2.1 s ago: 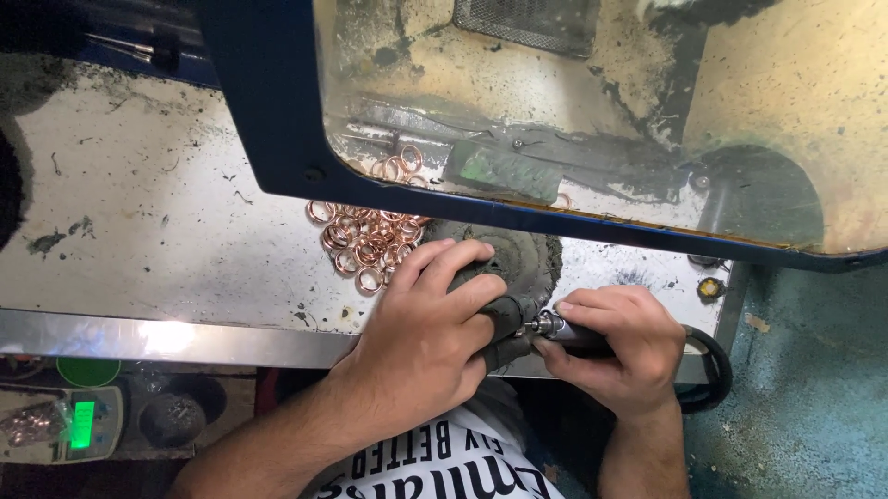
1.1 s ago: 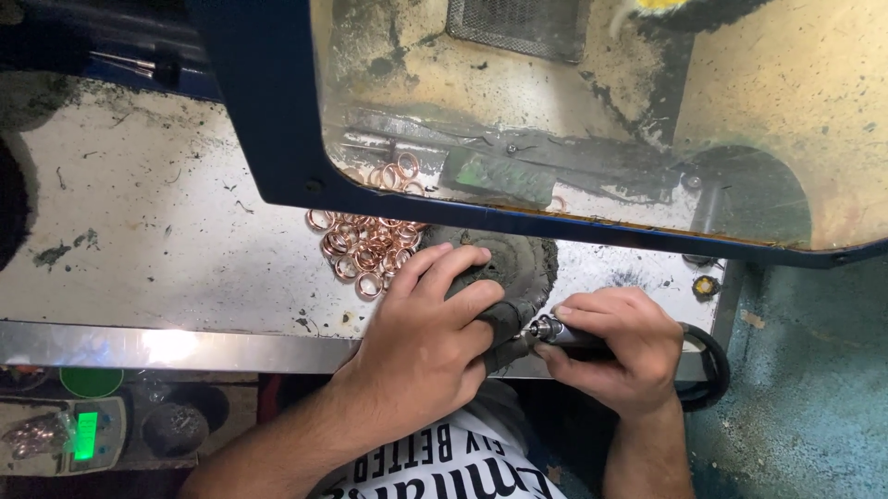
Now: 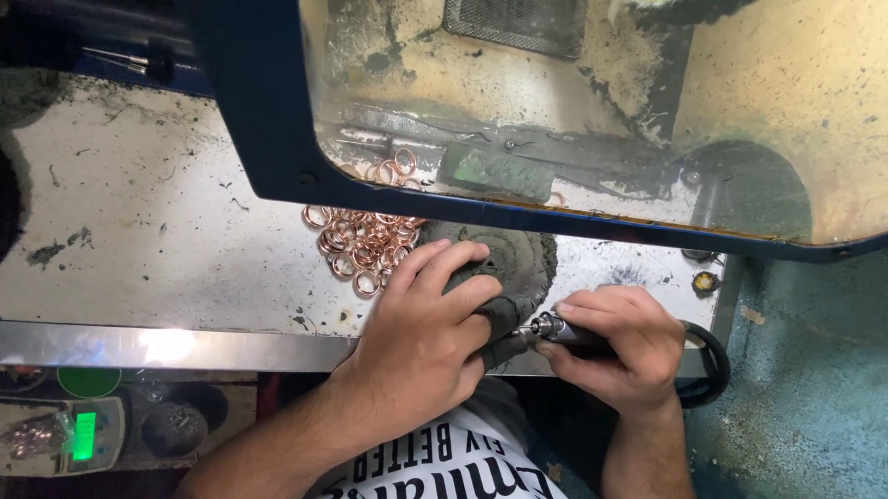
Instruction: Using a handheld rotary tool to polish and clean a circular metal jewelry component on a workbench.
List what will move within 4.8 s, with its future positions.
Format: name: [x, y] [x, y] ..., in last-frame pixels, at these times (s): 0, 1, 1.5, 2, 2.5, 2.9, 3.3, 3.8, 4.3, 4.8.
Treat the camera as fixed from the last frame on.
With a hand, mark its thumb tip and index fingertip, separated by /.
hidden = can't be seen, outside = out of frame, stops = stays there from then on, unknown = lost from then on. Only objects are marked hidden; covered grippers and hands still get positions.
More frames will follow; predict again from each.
gray handheld rotary tool: [573, 333] [614, 312] [601, 327] [572, 327] [570, 328] [568, 330] [569, 329] [567, 331] [640, 308] [640, 308]
left hand: [472, 339]/[473, 339] [484, 345]/[473, 340] [488, 345]/[476, 340] [466, 350]/[474, 338] [467, 350]/[476, 339] [466, 347]/[479, 334] [464, 347]/[480, 334] [468, 346]/[479, 335] [514, 355]/[480, 334] [378, 269]/[353, 231]
right hand: [538, 341]/[565, 309] [582, 315]/[620, 296] [559, 329]/[598, 300] [534, 338]/[562, 305] [536, 340]/[560, 304] [536, 340]/[556, 304] [536, 342]/[557, 305] [532, 341]/[556, 309] [605, 300]/[647, 285] [606, 295]/[648, 283]

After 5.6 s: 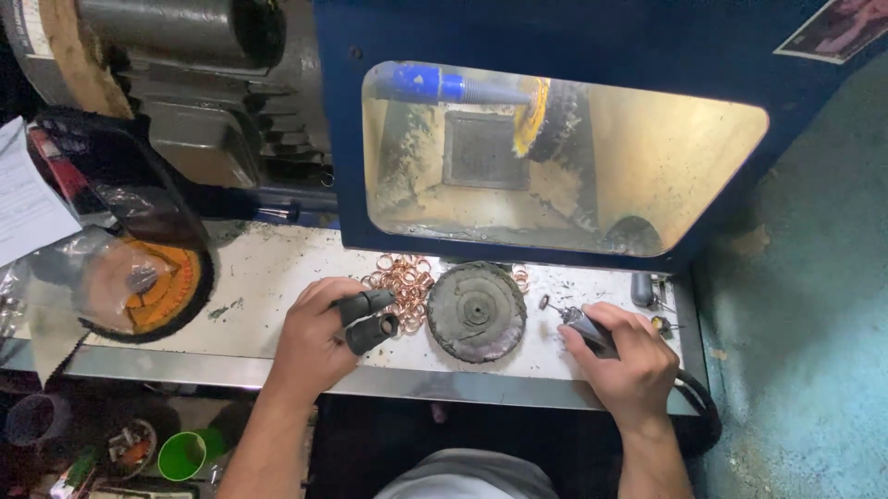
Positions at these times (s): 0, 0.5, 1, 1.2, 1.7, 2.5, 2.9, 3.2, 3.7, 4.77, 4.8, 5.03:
gray handheld rotary tool: [591, 333] [592, 323] [555, 241] [549, 238] [555, 241] [539, 307] [532, 316] [536, 311] [550, 324] [549, 289] stops
left hand: [384, 325]/[373, 305] [386, 352]/[394, 322] [390, 349]/[390, 320] [382, 346]/[385, 319] [381, 346]/[383, 310] [391, 352]/[385, 313] [395, 363]/[376, 314] [487, 384]/[461, 350] [474, 367]/[465, 358] [497, 365]/[471, 349] [497, 366]/[471, 349] [487, 368]/[469, 352]
right hand: [565, 326]/[590, 311] [567, 316]/[594, 298] [523, 261]/[530, 237] [535, 254]/[534, 227] [550, 260]/[534, 214] [526, 321]/[517, 272] [498, 343]/[509, 284] [504, 345]/[518, 270] [507, 354]/[532, 281] [526, 292]/[557, 291] [526, 291]/[560, 296] [528, 290]/[558, 286]

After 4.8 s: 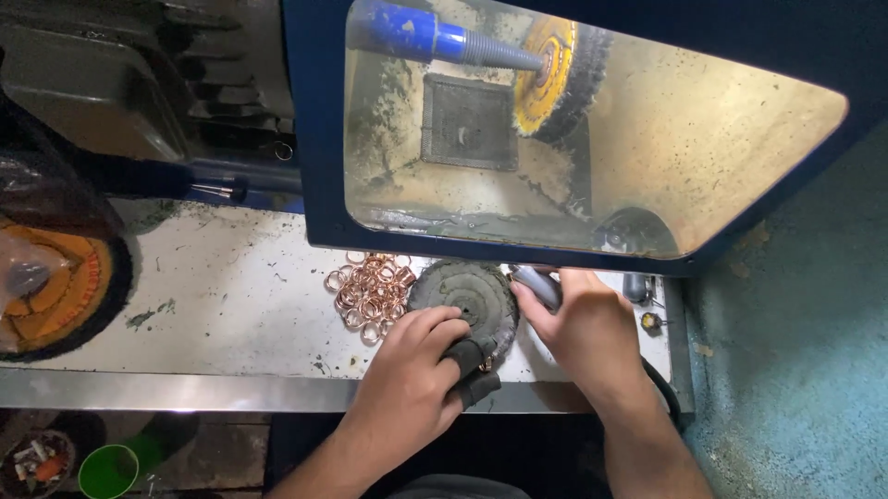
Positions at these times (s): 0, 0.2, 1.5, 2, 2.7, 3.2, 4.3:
gray handheld rotary tool: [542, 288] [540, 284] [534, 358] stops
left hand: [494, 383]/[464, 363] [480, 382]/[459, 365] [456, 379]/[447, 375] [455, 384]/[450, 376] [453, 386]/[448, 380] [452, 384]/[452, 375] [455, 382]/[455, 373]
right hand: [519, 292]/[555, 297] [520, 289]/[552, 285] [504, 367]/[525, 341] stops

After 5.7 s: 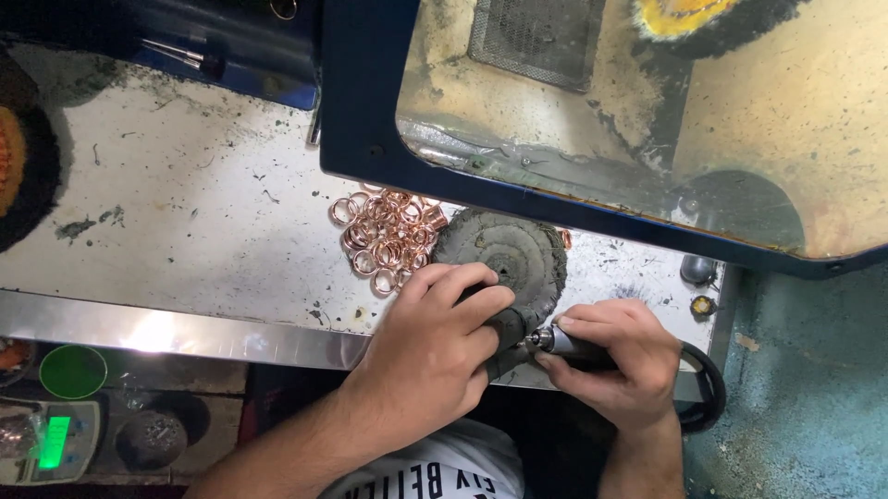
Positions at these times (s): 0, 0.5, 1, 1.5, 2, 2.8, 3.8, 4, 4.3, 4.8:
gray handheld rotary tool: [576, 345] [575, 343] [574, 340] [573, 343] [575, 340] [577, 346] [605, 338] stops
rose gold ring: [526, 342] [525, 342] [525, 340] [525, 343] [525, 342] [524, 344] [523, 357] [445, 305] hidden hidden
left hand: [479, 356]/[481, 349] [477, 358]/[479, 349] [477, 354]/[481, 350] [478, 353]/[482, 349] [475, 352]/[479, 349] [475, 357]/[478, 350] [515, 373]/[498, 344] [414, 319]/[413, 280] [363, 263]/[362, 248] [330, 302]/[296, 232]
right hand: [537, 350]/[565, 325] [535, 350]/[565, 325] [538, 347]/[566, 321] [536, 350]/[564, 323] [539, 349]/[565, 320] [539, 353]/[566, 325] [566, 335]/[608, 321] [569, 334]/[608, 318] [566, 337]/[605, 322] [568, 336]/[602, 323]

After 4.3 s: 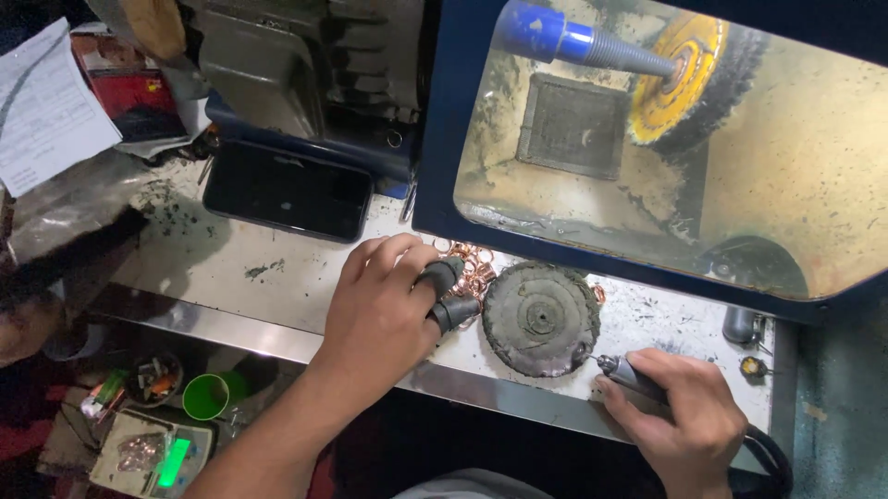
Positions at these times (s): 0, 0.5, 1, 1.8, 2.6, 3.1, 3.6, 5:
gray handheld rotary tool: [637, 378] [634, 380] [636, 378] [648, 305] [592, 339] [638, 344] [632, 353] [642, 378]
black smartphone: [287, 191] [287, 191] [260, 184] [243, 180] stops
left hand: [432, 296]/[432, 285] [407, 328]/[389, 274] [329, 256]/[316, 241] [530, 392]/[509, 375] [534, 404]/[484, 381] [548, 371]/[545, 351] [531, 379]/[534, 358] [528, 380]/[526, 364]
right hand: [600, 374]/[635, 361] [602, 373]/[633, 361] [602, 375]/[639, 360] [615, 303]/[653, 320] [563, 358]/[575, 302] [588, 360]/[627, 304] [567, 379]/[615, 313] [613, 379]/[644, 359]

